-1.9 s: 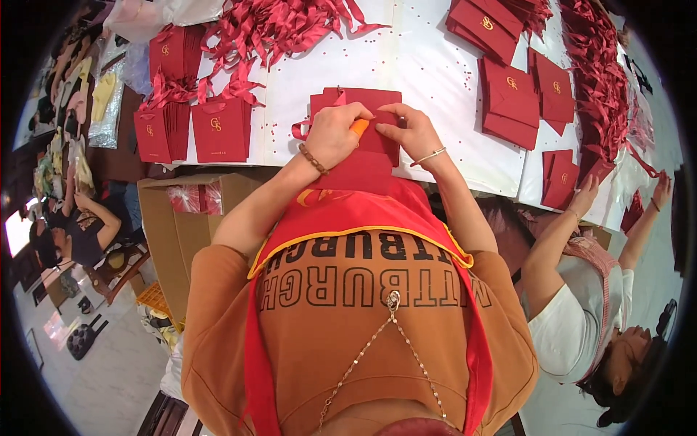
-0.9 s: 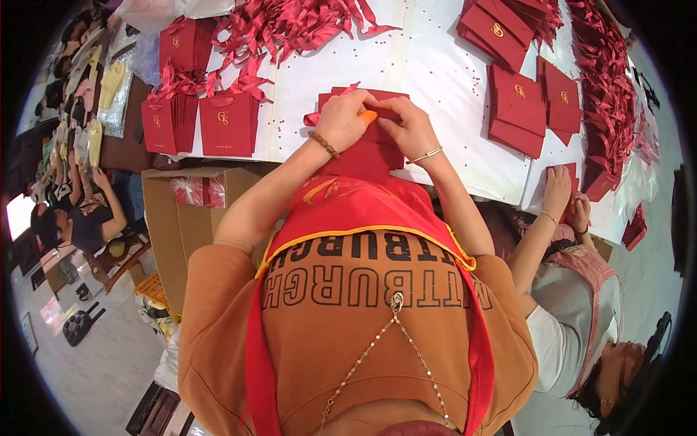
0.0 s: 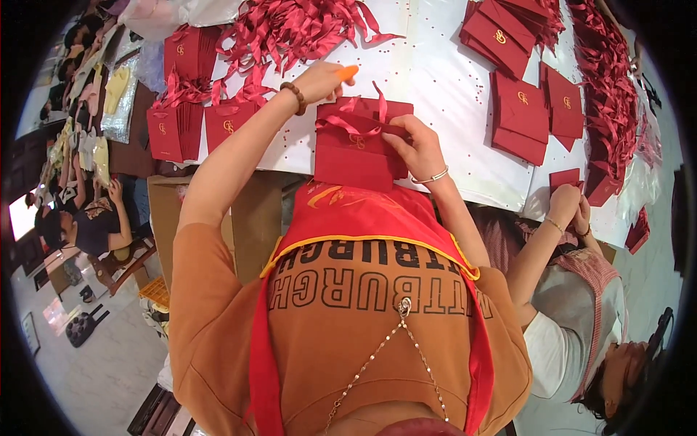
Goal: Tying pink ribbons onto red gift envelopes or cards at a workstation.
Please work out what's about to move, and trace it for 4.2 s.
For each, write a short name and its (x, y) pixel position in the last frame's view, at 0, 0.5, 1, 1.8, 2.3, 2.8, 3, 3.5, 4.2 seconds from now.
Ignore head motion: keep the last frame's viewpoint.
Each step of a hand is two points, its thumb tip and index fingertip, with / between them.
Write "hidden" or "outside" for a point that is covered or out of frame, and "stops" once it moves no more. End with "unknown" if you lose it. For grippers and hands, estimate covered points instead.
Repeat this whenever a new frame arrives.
red paper gift bag with gold logo: (354, 150) (351, 154) (349, 152) (375, 140) (369, 141) (370, 143) (371, 144) (376, 153) (376, 150)
pink satin ribbon: (351, 122) (357, 129) (364, 86) (372, 76) (373, 76) (375, 77) (375, 78) (383, 85) (380, 84)
left hand: (358, 73)/(354, 84) (374, 105)/(374, 110) (347, 59)/(365, 59) (323, 54)/(317, 48) (301, 121)/(302, 113) (329, 102)/(331, 98) (322, 100)/(324, 95) (308, 106)/(305, 101) (330, 93)/(327, 91)
right hand: (388, 136)/(391, 125) (385, 131)/(388, 117) (384, 142)/(390, 119) (405, 127)/(419, 107) (380, 125)/(382, 118) (383, 110)/(385, 99) (380, 119)/(385, 107) (375, 126)/(388, 112) (375, 128)/(376, 108)

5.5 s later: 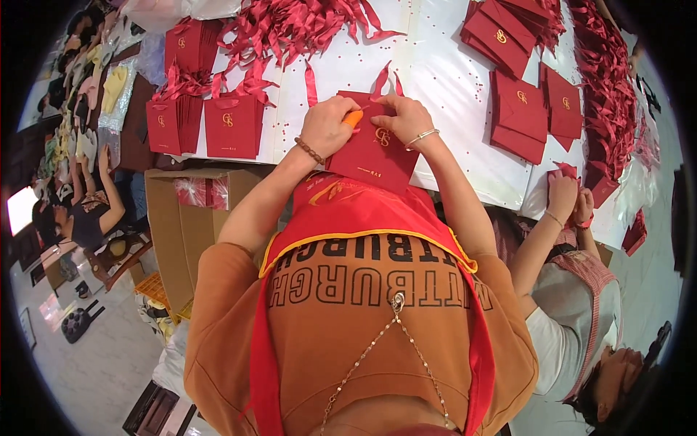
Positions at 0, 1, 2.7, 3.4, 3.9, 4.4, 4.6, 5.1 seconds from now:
red paper gift bag with gold logo: (377, 147) (376, 150) (369, 149) (369, 150) (368, 153) (368, 154) (369, 154) (370, 160)
pink satin ribbon: (381, 81) (381, 83) (382, 86) (366, 81) stops
pink satin ribbon: (310, 85) (313, 87) (331, 126) (344, 127) (322, 115) stops
left hand: (357, 114)/(358, 108) (363, 112)/(356, 113) (324, 64)/(312, 67) (364, 102)/(356, 104) (380, 120)/(382, 113) (377, 118)/(379, 116) (379, 117)/(381, 112) (381, 122)/(389, 108)
right hand: (375, 120)/(377, 102) (375, 121)/(375, 102) (371, 123)/(377, 114) (380, 124)/(386, 107) (394, 131)/(400, 120) (392, 127)/(393, 115) stops

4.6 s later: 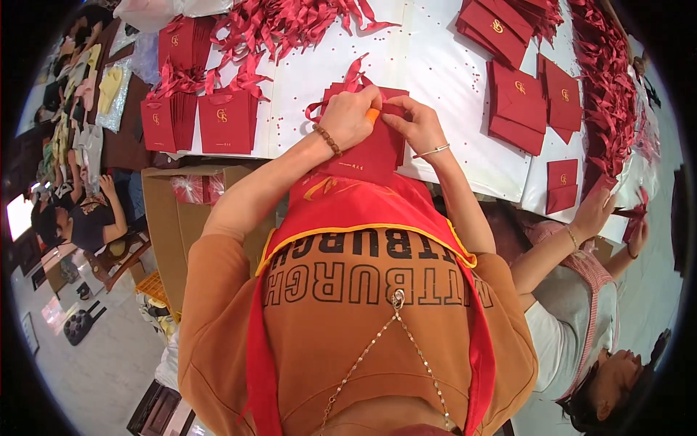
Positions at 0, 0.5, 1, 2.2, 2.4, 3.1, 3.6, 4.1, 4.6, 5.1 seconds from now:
red paper gift bag with gold logo: (364, 146) (365, 153) (361, 149) (349, 141) (347, 140) (344, 138) (344, 137) (343, 138) (344, 130) (297, 125)
pink satin ribbon: (354, 73) (357, 72) (350, 73) hidden hidden (334, 83) (356, 94) (351, 80) (345, 65) (323, 72)
pink satin ribbon: (313, 110) (317, 112) (312, 115) (324, 121) (322, 121) (325, 113) (328, 111) (328, 112) (353, 99) (304, 92)
left hand: (374, 108)/(376, 104) (375, 113)/(383, 99) (368, 116)/(374, 99) (367, 106)/(360, 111) (367, 105)/(362, 111) (352, 57)/(347, 65) (356, 76)/(367, 73) (368, 88)/(368, 90) (304, 27)/(297, 18) (278, 91)/(267, 76)
right hand: (385, 118)/(387, 104) (386, 118)/(385, 103) (385, 117)/(381, 104) (368, 122)/(379, 108) (363, 119)/(377, 108) (365, 120)/(376, 113) (366, 118)/(375, 110) (363, 118)/(373, 94) (368, 120)/(377, 99) (335, 98)/(342, 81)

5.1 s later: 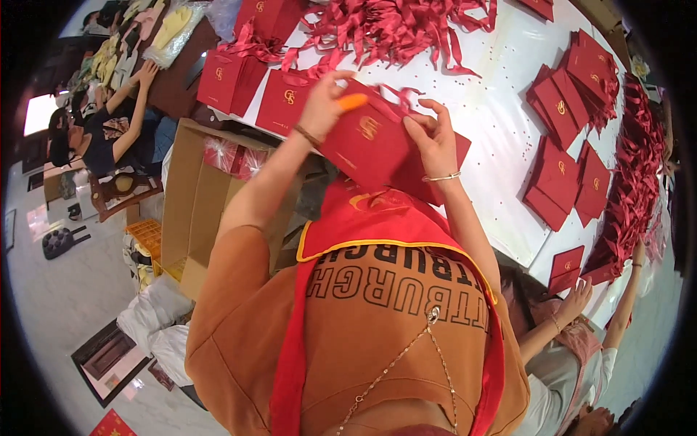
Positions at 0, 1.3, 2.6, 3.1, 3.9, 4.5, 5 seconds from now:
red paper gift bag with gold logo: (367, 135) (294, 95) stops
red paper gift bag with gold logo: (419, 174) (419, 154) (416, 160) (418, 164) (419, 168) (415, 167) (418, 163)
pink satin ribbon: (386, 108) (298, 73) stops
pink satin ribbon: hidden (406, 67) (386, 105) (377, 104) (365, 131) (381, 136) (393, 136)
left hand: (355, 95)/(349, 76) (397, 81)/(397, 74) (402, 121)/(406, 120) (412, 126)/(414, 123) (419, 128)/(421, 122) (406, 129)/(402, 128) (420, 97)/(418, 94)
right hand: (410, 124)/(420, 110) (434, 146)/(436, 138) (420, 139)/(433, 121) (419, 137)/(422, 121) (424, 138)/(425, 123) (416, 145)/(420, 135) (425, 139)/(427, 128)

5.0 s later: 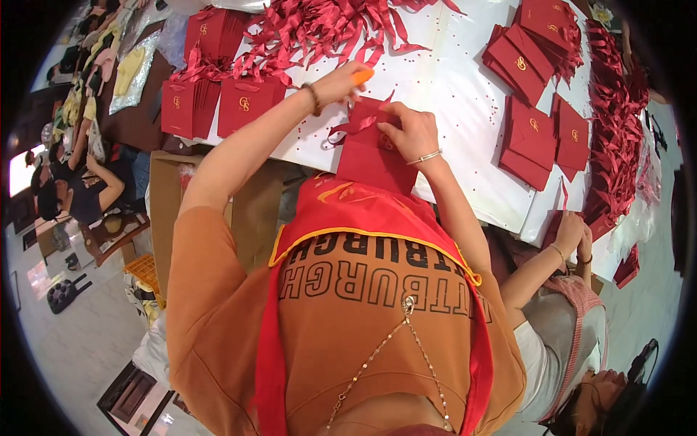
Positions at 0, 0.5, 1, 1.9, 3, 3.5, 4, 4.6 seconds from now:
red paper gift bag with gold logo: (377, 149) (383, 148) (381, 149) (371, 162) (378, 171) stops
pink satin ribbon: (351, 128) (340, 123) (339, 120) (366, 144) (340, 129) stops
left hand: (369, 83)/(369, 81) (302, 140)/(313, 105) (321, 94)/(343, 67) (372, 120)/(385, 117) (390, 138)/(392, 132) (392, 133)/(395, 127) (389, 129)/(390, 125) (391, 128)/(393, 117)
right hand: (381, 124)/(382, 112) (388, 123)/(390, 109) (381, 125)/(384, 107) (380, 132)/(374, 125) (401, 144)/(405, 126) stops

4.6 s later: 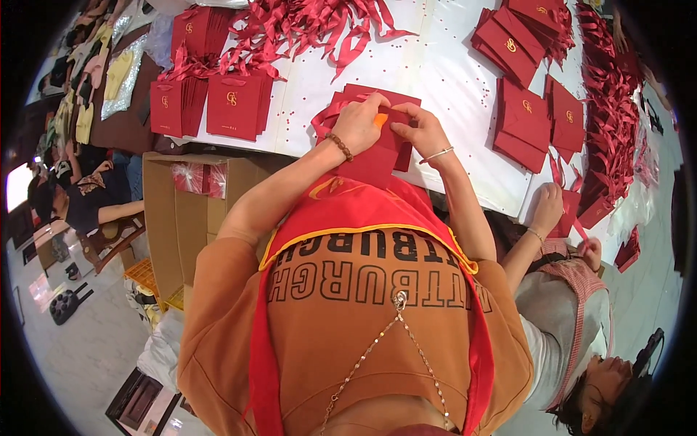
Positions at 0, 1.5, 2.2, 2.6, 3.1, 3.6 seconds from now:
red paper gift bag with gold logo: (368, 156) (352, 142) (345, 143) (346, 142) (343, 139) (337, 130)
pink satin ribbon: (325, 119) (333, 138) (328, 151) (332, 149) (347, 125) (353, 62)
left hand: (381, 115)/(383, 103) (372, 88)/(376, 86) (368, 100)/(364, 106) (366, 107)/(362, 114) (364, 69)/(365, 76) (336, 16)/(350, 19)
right hand: (393, 127)/(392, 112) (385, 121)/(389, 111) (376, 118)/(376, 107) (374, 122)/(375, 109) (373, 123)/(379, 111) (375, 129)/(378, 119)

